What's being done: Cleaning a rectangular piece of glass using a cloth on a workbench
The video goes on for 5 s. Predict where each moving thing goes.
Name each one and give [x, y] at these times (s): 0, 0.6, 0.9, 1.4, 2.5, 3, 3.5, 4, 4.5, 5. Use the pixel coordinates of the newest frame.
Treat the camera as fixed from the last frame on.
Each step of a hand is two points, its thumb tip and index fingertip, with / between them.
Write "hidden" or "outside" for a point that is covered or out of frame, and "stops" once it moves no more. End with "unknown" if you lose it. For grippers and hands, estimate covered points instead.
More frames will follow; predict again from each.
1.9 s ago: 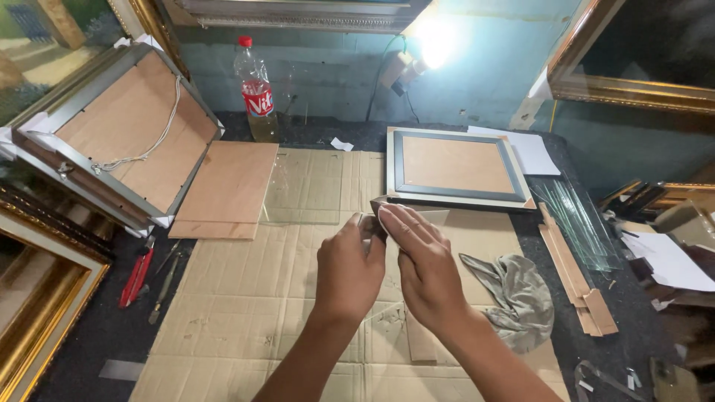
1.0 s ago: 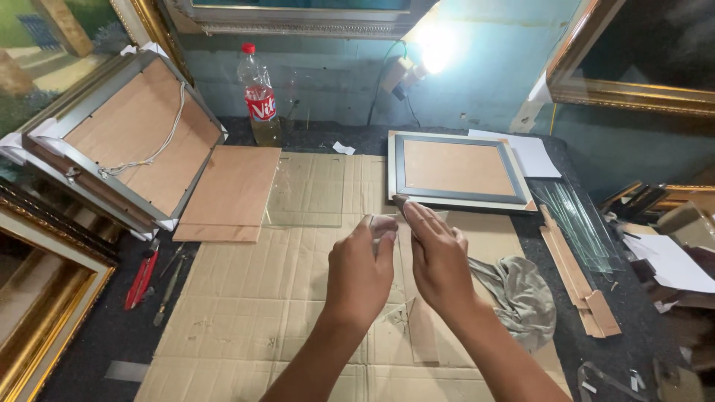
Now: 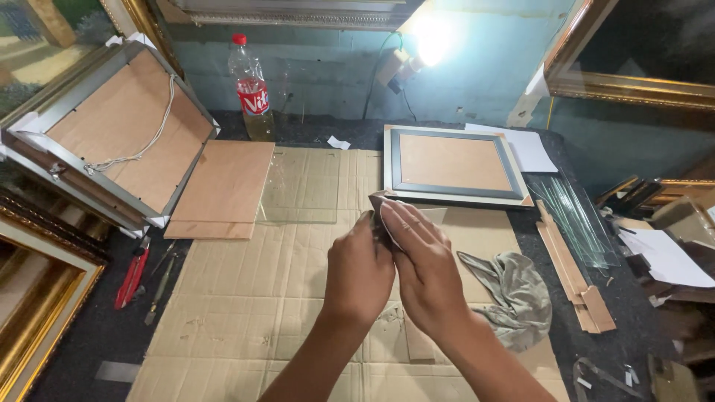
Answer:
small folded piece of sandpaper: [381, 213] [392, 207] [398, 206] [405, 207] [432, 211] [397, 214] [404, 208] [410, 208] [391, 212] [399, 208]
right hand: [399, 247]/[379, 208] [418, 243]/[396, 210] [417, 237]/[396, 203] [422, 233]/[402, 202] [447, 247]/[429, 204] [414, 247]/[399, 215] [422, 240]/[405, 208] [428, 236]/[404, 202] [416, 239]/[389, 204] [418, 243]/[395, 207]

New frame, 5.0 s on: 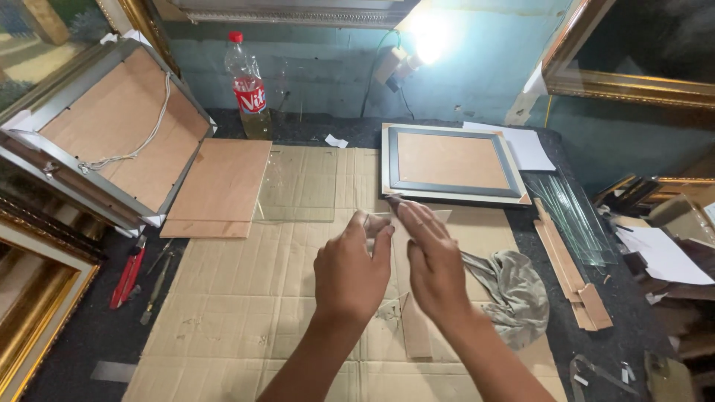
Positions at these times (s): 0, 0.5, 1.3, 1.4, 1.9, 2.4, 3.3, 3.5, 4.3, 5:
clear rectangular glass pane: [404, 261] [403, 261] [403, 257] [403, 256] [399, 256] [402, 259] [407, 261] [412, 263] [443, 270] [427, 262]
small folded piece of sandpaper: [395, 207] [423, 205] [409, 201] [417, 200] [374, 210] [374, 214] [434, 204] [396, 212] [457, 212] [429, 201]
left hand: [391, 230]/[379, 228] [384, 231]/[368, 223] [380, 223]/[373, 220] [382, 222]/[373, 220] [369, 235]/[360, 219] [385, 251]/[379, 242] [391, 232]/[371, 222] [390, 241]/[376, 225] [417, 243]/[407, 242] [414, 229]/[394, 225]
right hand: [415, 241]/[391, 205] [428, 253]/[418, 200] [419, 241]/[407, 194] [420, 239]/[414, 197] [397, 243]/[367, 202] [403, 248]/[371, 207] [446, 236]/[432, 200] [421, 250]/[394, 211] [464, 233]/[457, 197] [450, 237]/[427, 199]

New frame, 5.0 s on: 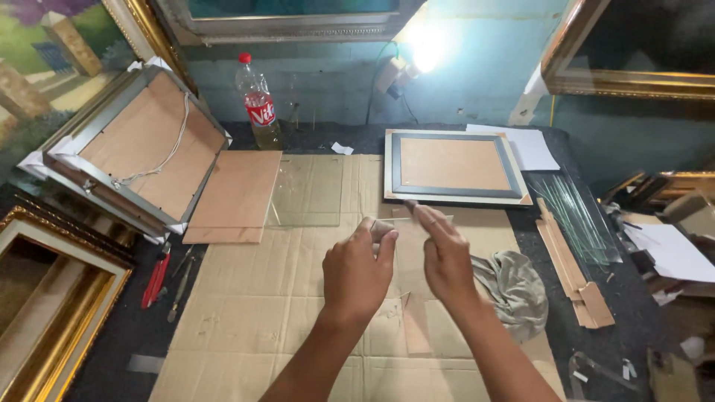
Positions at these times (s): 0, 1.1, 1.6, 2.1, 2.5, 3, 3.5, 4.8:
clear rectangular glass pane: [407, 265] [401, 268] [394, 259] [387, 260] stops
small folded piece of sandpaper: [412, 208] [428, 215] [401, 206] [363, 224] [374, 221] [386, 212] [409, 209] [362, 206]
left hand: [393, 234]/[378, 231] [387, 241]/[378, 239] [374, 234]/[377, 222] [372, 239]/[366, 215] [367, 239]/[361, 220] [374, 229]/[364, 235] [366, 223]/[360, 232] [383, 228]/[368, 225]
right hand: [432, 241]/[410, 206] [444, 249]/[428, 210] [417, 249]/[403, 205] [388, 249]/[353, 212] [388, 253]/[370, 209] [394, 245]/[383, 203] [410, 239]/[407, 198] [374, 237]/[359, 205]

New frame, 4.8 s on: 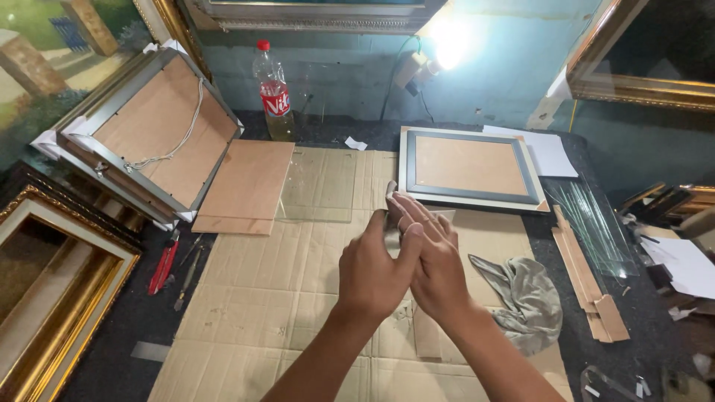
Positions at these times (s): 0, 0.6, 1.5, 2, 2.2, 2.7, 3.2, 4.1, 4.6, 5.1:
small folded piece of sandpaper: [393, 205] [407, 206] [443, 208] [463, 215] [446, 215] [453, 211] [490, 229] [437, 225] [443, 222] [417, 236]
left hand: [420, 229]/[399, 225] [426, 229]/[403, 230] [415, 227]/[405, 235] [413, 229]/[406, 235] [412, 227]/[401, 231] [417, 229]/[410, 235] [402, 230]/[399, 238] [411, 229]/[406, 236] [411, 229]/[408, 236] [415, 249]/[413, 233]
right hand: [404, 237]/[390, 204] [417, 236]/[406, 202] [443, 243]/[440, 210] [463, 235]/[462, 205] [450, 240]/[447, 214] [450, 234]/[452, 205] [494, 237]/[495, 223] [440, 251]/[436, 203] [446, 240]/[440, 202] [426, 246]/[405, 207]

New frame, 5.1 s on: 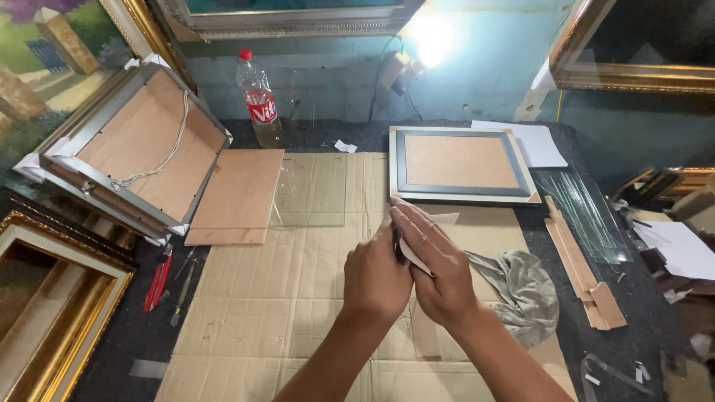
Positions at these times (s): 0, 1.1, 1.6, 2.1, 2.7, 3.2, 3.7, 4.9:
small folded piece of sandpaper: [403, 240] [421, 227] [432, 232] [455, 220] [452, 220] [416, 232] [423, 229] [416, 238]
left hand: [404, 253]/[402, 237] [405, 241]/[397, 237] [408, 229]/[395, 233] [392, 219]/[395, 231] [399, 221]/[401, 235] [403, 242]/[396, 234] stops
right hand: [413, 250]/[389, 212] [426, 235]/[409, 206] [435, 244]/[420, 209] [456, 241]/[451, 205] [455, 243]/[448, 206] [427, 245]/[398, 210] [432, 237]/[411, 206] [425, 251]/[405, 213]

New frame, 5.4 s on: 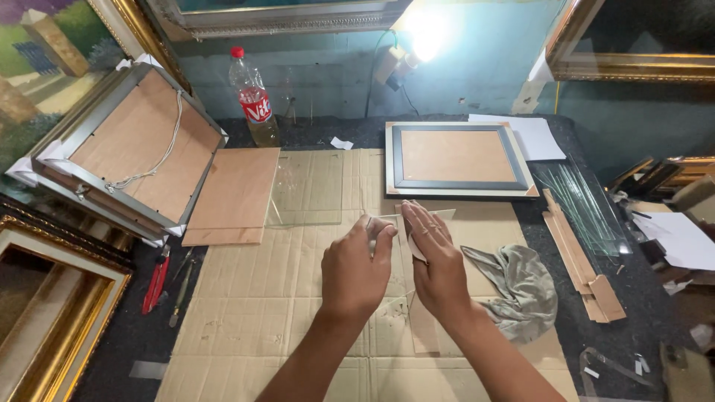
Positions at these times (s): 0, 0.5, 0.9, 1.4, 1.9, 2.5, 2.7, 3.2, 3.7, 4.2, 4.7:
small folded piece of sandpaper: [411, 234] [424, 224] [408, 231] [390, 252] [415, 235] [448, 225] [451, 223] [429, 225] [401, 249] [410, 241] [428, 227]
left hand: [386, 230]/[387, 237] [392, 230]/[389, 234] [387, 230]/[382, 226] [391, 251]/[387, 240] [387, 237]/[385, 241] [392, 239]/[386, 246] [397, 239]/[389, 246] [403, 239]/[397, 244] [399, 246]/[393, 250] [397, 251]/[394, 247] [395, 236]/[386, 245]
right hand: [422, 253]/[402, 208] [432, 242]/[415, 204] [420, 246]/[400, 206] [396, 247]/[369, 222] [422, 243]/[400, 211] [452, 238]/[436, 209] [451, 240]/[442, 210] [434, 245]/[414, 210] [406, 256]/[378, 228] [417, 253]/[391, 223] [430, 241]/[422, 205]

